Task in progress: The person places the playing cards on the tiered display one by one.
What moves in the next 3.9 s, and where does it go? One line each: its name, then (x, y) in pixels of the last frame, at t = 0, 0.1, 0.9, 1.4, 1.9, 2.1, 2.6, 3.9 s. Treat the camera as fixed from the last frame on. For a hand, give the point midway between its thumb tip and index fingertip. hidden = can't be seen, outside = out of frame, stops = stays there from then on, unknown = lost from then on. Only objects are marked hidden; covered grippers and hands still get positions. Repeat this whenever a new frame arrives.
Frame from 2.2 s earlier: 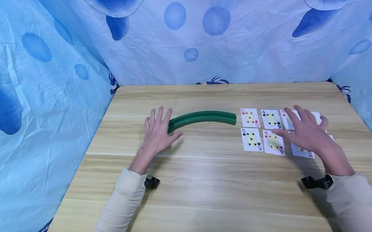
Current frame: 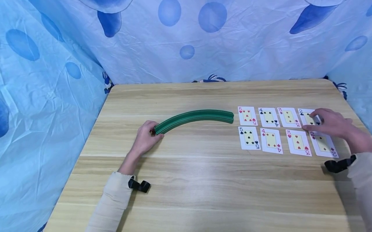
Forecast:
black two playing card: (311, 118) (311, 118) (311, 118) (314, 117) (319, 117) (323, 118) (329, 115) (266, 91)
right hand: (311, 121) (310, 122) (310, 122) (311, 112) (325, 113) (329, 113) (339, 108) (272, 85)

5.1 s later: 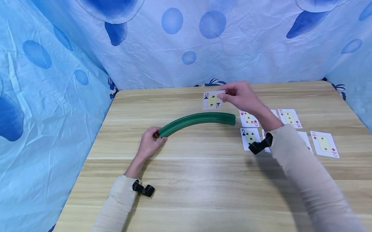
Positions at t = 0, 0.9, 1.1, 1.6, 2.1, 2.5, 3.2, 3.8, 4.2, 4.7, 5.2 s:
black two playing card: (213, 100) (181, 110) (175, 113) (169, 117) stops
right hand: (216, 94) (180, 103) (174, 105) (167, 109) (166, 110) (167, 114) (188, 108) (223, 106) (246, 108) (276, 112) (301, 119)

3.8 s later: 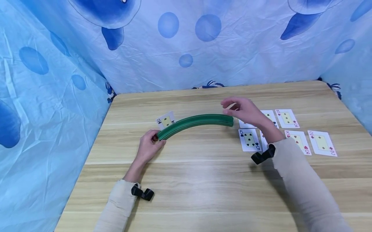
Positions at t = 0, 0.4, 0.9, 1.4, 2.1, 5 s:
right hand: (221, 108) (243, 108) (273, 112) (299, 119) (317, 134) unknown

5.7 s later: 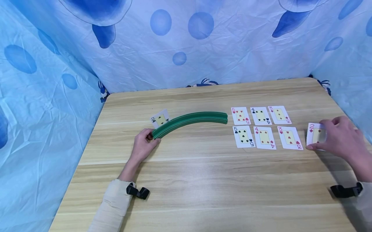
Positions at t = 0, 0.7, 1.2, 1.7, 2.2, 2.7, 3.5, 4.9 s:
two of diamonds playing card: (318, 137) (327, 141) (328, 140) (301, 122) (278, 113) (251, 107) (210, 112) (167, 123)
right hand: (319, 139) (335, 140) (336, 135) (309, 120) (285, 110) (256, 104) (212, 106) (166, 115)

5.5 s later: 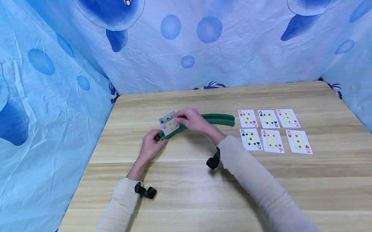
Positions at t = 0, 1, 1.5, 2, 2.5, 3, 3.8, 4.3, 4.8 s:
right hand: (170, 120) (172, 121) (191, 112) (219, 105) (249, 101) (274, 104) (283, 116) (283, 121) (283, 121)

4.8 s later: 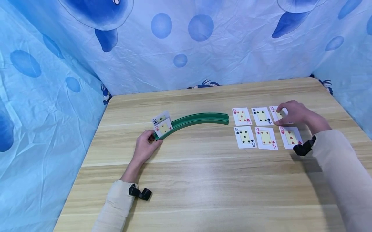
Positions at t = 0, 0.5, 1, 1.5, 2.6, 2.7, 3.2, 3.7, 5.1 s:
three of diamonds playing card: (281, 115) (280, 113) (285, 113) (286, 114) (274, 105) (269, 103) (245, 99) (219, 101) (184, 108)
right hand: (276, 118) (277, 111) (282, 113) (289, 111) (278, 101) (273, 98) (249, 94) (221, 96) (184, 102)

